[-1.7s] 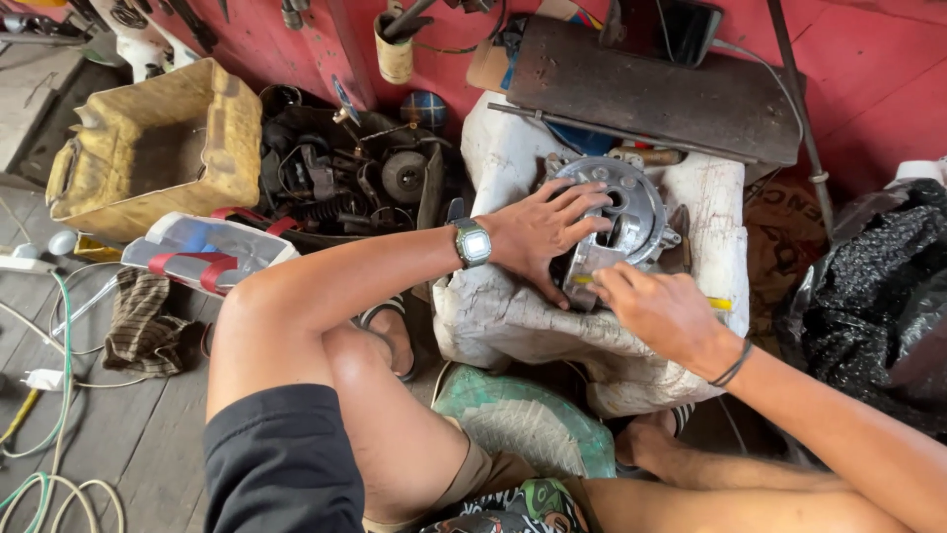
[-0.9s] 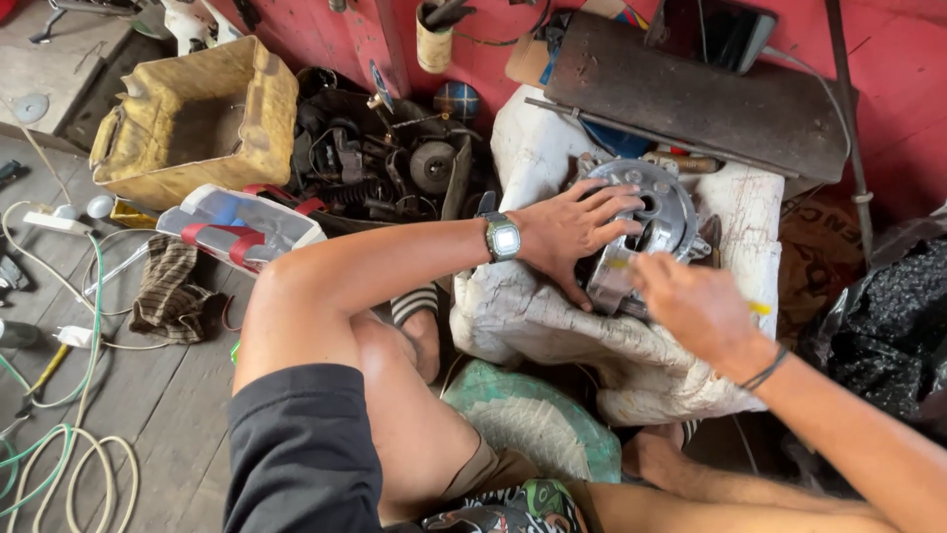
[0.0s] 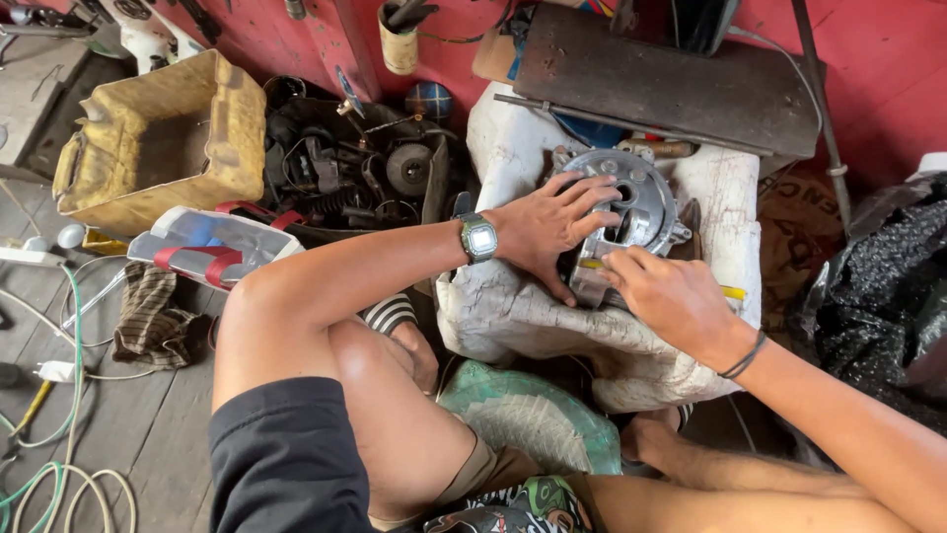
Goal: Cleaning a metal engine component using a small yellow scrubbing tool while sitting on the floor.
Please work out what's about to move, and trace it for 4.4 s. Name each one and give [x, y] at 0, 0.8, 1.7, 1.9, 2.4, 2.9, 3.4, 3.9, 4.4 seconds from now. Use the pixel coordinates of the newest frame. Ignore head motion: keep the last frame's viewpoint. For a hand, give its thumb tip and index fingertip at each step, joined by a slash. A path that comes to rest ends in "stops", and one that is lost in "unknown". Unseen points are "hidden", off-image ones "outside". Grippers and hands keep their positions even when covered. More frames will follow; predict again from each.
small yellow scrubbing tool: [663, 278] [659, 284] [670, 294] [669, 298] [680, 285] [682, 288] [684, 279] [697, 274] [696, 277]
right hand: [607, 274]/[624, 264] [605, 282]/[619, 274] [617, 292]/[627, 285] [617, 290]/[632, 287] [626, 289]/[640, 280] [628, 282]/[642, 275] [629, 277]/[647, 267] [645, 263]/[660, 253] [641, 267]/[659, 261]

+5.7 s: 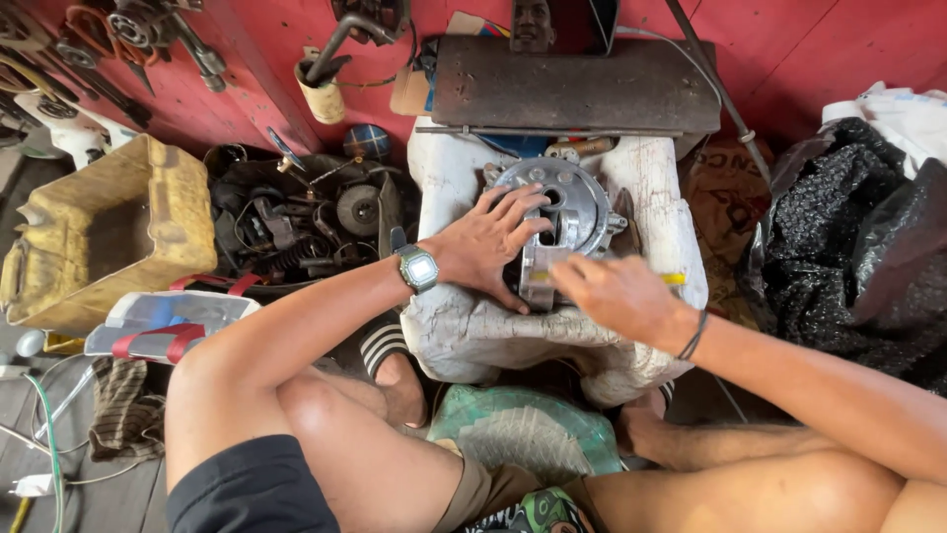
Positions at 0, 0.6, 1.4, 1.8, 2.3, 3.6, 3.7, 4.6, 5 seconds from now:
small yellow scrubbing tool: [608, 277] [613, 268] [607, 277] [615, 270] [611, 275] [606, 218] [620, 208] [613, 228] [616, 227]
right hand: [563, 279]/[566, 272] [565, 271]/[572, 260] [564, 281]/[563, 267] [570, 266]/[577, 258] [562, 279]/[570, 265] [553, 265]/[567, 239] [563, 252]/[579, 233] [560, 272]/[583, 253] [544, 266]/[581, 248]

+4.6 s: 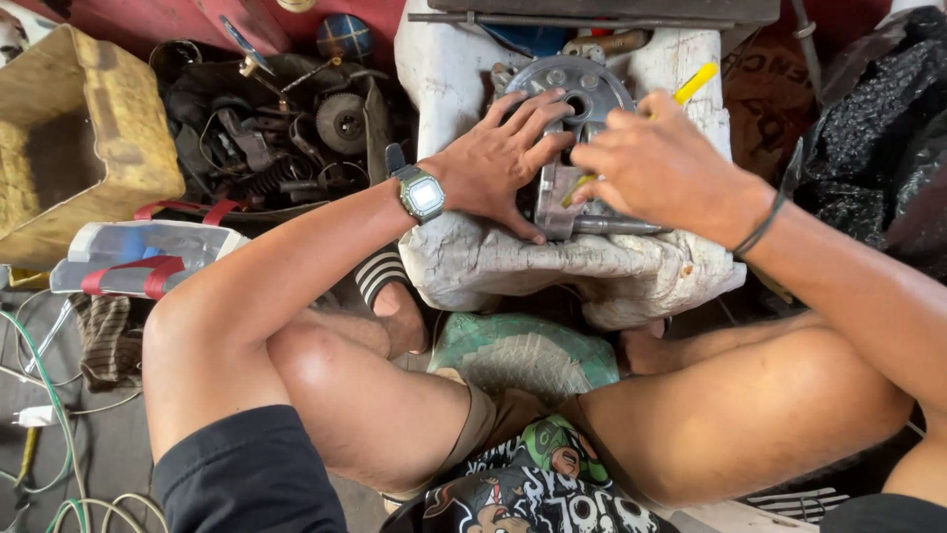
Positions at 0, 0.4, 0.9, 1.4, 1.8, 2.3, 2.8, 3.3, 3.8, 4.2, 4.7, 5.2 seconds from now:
small yellow scrubbing tool: [639, 135] [642, 134] [639, 160] [631, 172] [629, 169] [643, 179] [643, 187] [651, 172] [654, 129] [640, 169] [643, 160] [637, 158]
left hand: [540, 245]/[569, 132] [537, 244]/[565, 125] [545, 133]/[564, 59] outside outside [479, 2]/outside [541, 210]/[563, 103] [551, 226]/[559, 99] [553, 227]/[559, 100] [549, 227]/[553, 102] [543, 228]/[544, 103] [541, 227]/[542, 104]
right hand: [576, 188]/[603, 166] [558, 183]/[600, 160] [565, 189]/[601, 179] [573, 197]/[591, 184] [572, 196]/[591, 182] [574, 190]/[602, 181] [576, 194]/[585, 181] [588, 180]/[605, 164] [587, 167]/[600, 145] [570, 192]/[580, 168] [585, 180]/[596, 168] [572, 175]/[598, 159]

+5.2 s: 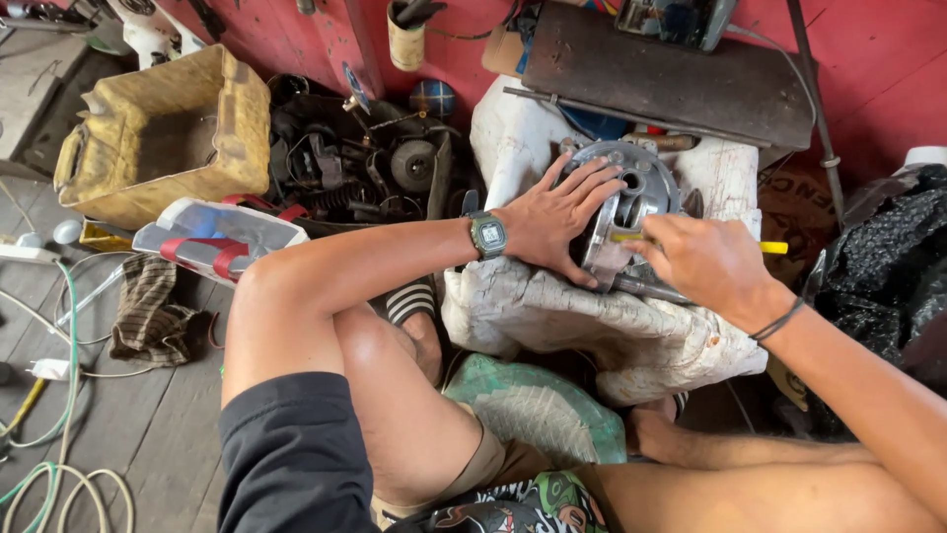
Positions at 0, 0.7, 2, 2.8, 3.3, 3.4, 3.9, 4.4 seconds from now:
small yellow scrubbing tool: [698, 243] [693, 247] [699, 246] [705, 247] [704, 249] [696, 265] [703, 257] [713, 249]
right hand: [635, 245]/[660, 237] [635, 255]/[651, 239] [636, 241]/[657, 238] [641, 244]/[671, 238] [641, 247]/[667, 241] [631, 284]/[649, 257] [638, 268]/[657, 249] [650, 242]/[674, 238]

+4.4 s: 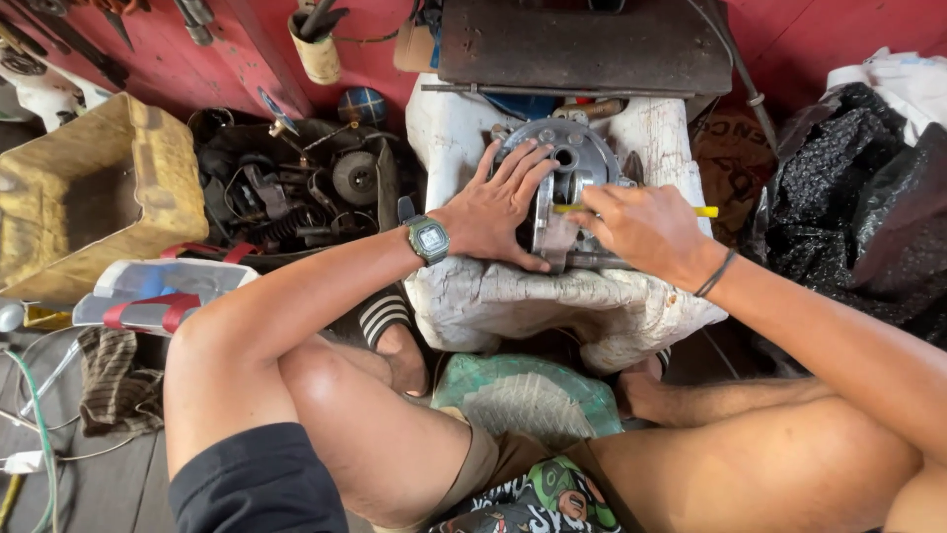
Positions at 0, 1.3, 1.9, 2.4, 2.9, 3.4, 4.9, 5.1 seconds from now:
small yellow scrubbing tool: [636, 210] [637, 209] [629, 235] [632, 231] [645, 210] [651, 193] [635, 192] [637, 177]
left hand: [546, 269]/[554, 158] [544, 270]/[552, 158] [538, 272]/[554, 155] [531, 274]/[552, 156] [532, 271]/[551, 153] [584, 229]/[568, 207] [541, 276]/[542, 159] [538, 278]/[541, 160]
right hand: [576, 216]/[600, 206] [578, 215]/[601, 203] [573, 247]/[584, 235] [568, 230]/[561, 223] [574, 214]/[610, 218] [593, 214]/[603, 200] [601, 214]/[650, 178] [624, 184]/[668, 162]

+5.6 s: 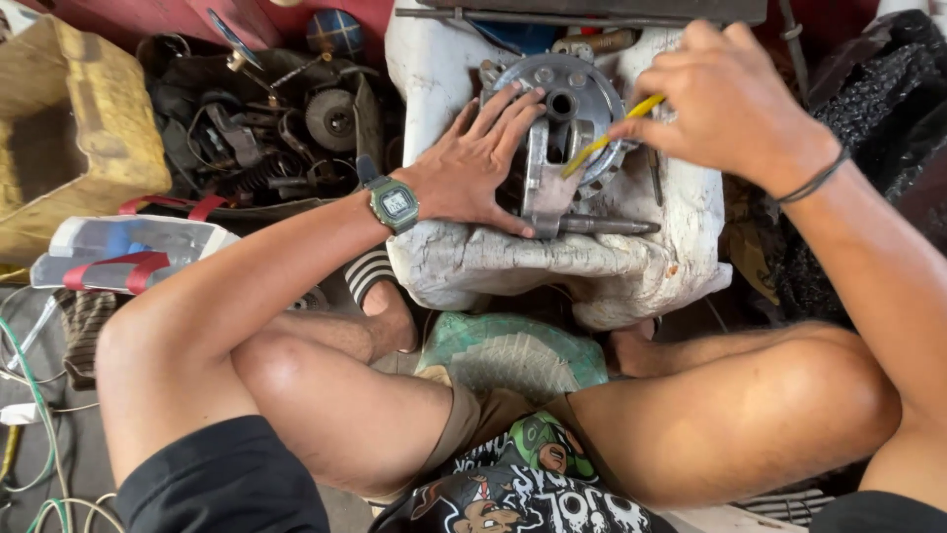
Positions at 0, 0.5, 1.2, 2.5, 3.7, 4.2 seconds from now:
small yellow scrubbing tool: [633, 116] [616, 142] [629, 121] [608, 153] [614, 165] [605, 154]
small dark metal part: hidden hidden hidden hidden [308, 358] [246, 347]
left hand: [533, 235]/[535, 101] [531, 233]/[533, 104] [532, 234]/[533, 105] [532, 235]/[539, 108] [293, 355]/[299, 356] [226, 348]/[230, 349]
right hand: [609, 140]/[648, 99] [601, 169]/[628, 123] [617, 135]/[666, 99] [591, 182]/[625, 129] [593, 187]/[631, 145] [593, 175]/[623, 142]

